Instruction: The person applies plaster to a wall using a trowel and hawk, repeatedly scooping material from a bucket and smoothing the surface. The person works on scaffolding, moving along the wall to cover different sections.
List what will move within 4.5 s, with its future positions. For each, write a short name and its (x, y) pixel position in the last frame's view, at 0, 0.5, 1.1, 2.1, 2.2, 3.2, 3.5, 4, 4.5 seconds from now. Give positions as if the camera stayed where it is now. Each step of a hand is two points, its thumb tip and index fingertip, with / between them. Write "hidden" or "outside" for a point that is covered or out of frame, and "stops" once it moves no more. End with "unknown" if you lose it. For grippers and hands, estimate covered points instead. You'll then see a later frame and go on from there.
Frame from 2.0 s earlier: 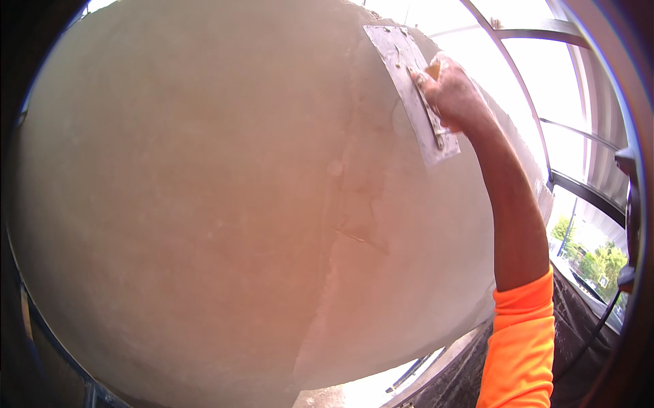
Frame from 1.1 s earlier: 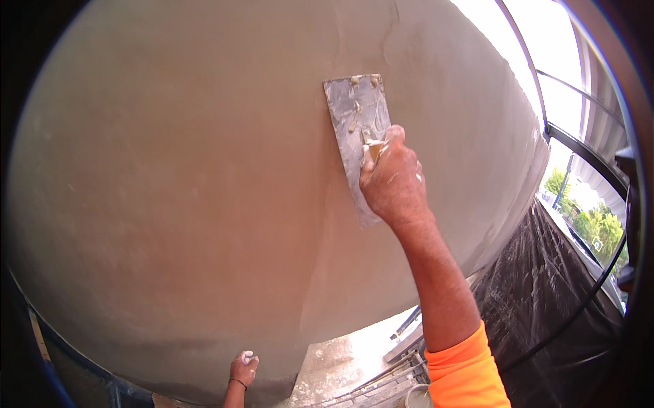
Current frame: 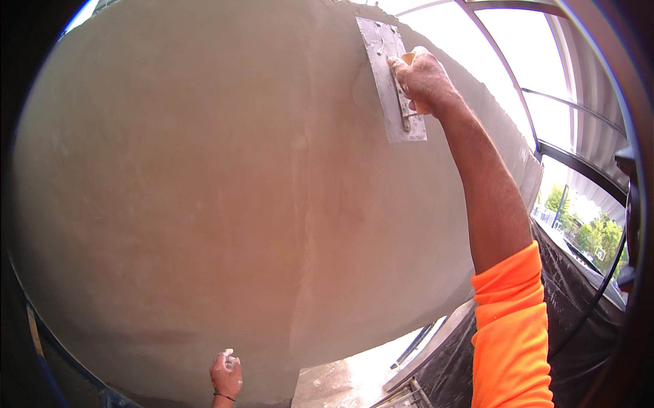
steel plastering trowel: (393, 80) (397, 87) (377, 176) (340, 182) (338, 182) (326, 236) (323, 301) (325, 232) (330, 243)
left hand: (236, 361)/(230, 354) (214, 342)/(210, 333) (189, 308)/(188, 299) (182, 219)/(176, 190) stops
right hand: (391, 63)/(409, 67) (394, 66)/(413, 67) (381, 172)/(397, 171) (351, 185)/(370, 179) (349, 185)/(368, 179) (326, 266)/(339, 259) (324, 318)/(335, 313) (329, 251)/(346, 243) (330, 267)/(344, 265)

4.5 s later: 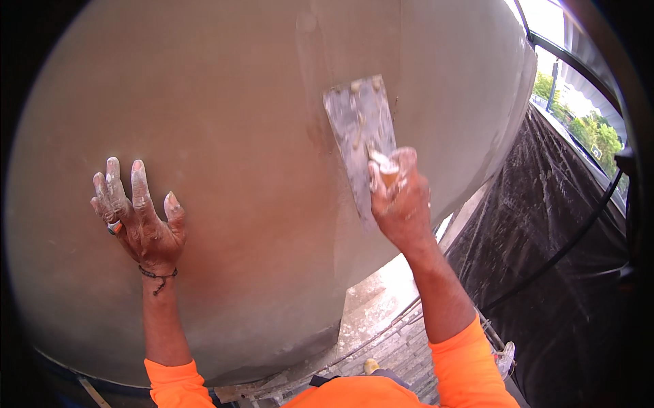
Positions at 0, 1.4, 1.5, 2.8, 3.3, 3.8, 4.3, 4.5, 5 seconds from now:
steel plastering trowel: (367, 146) (352, 215) (350, 220) (414, 132) outside (428, 45) (387, 180) (369, 223) (365, 173)
right hand: (375, 175)/(392, 169) (355, 238)/(368, 223) (353, 245)/(365, 231) (422, 146)/(434, 147) outside (434, 40)/(449, 44) (393, 197)/(405, 191) (372, 240)/(382, 234) (373, 201)/(387, 194)

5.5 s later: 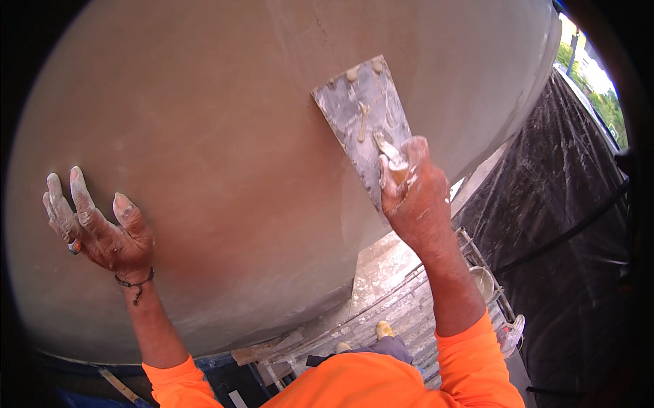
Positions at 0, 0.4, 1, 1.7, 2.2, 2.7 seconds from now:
steel plastering trowel: (373, 133) (361, 197) (353, 201) (363, 300) (365, 298) (446, 355)
left hand: (115, 191)/(78, 165) (118, 193)/(80, 166) (114, 193)/(77, 164) (112, 192)/(73, 163) (88, 189)/(63, 185) unknown
right hand: (385, 173)/(404, 148) (364, 225)/(376, 210) (359, 233)/(368, 223) (360, 300)/(367, 302) (364, 299)/(371, 299) (447, 352)/(450, 357)

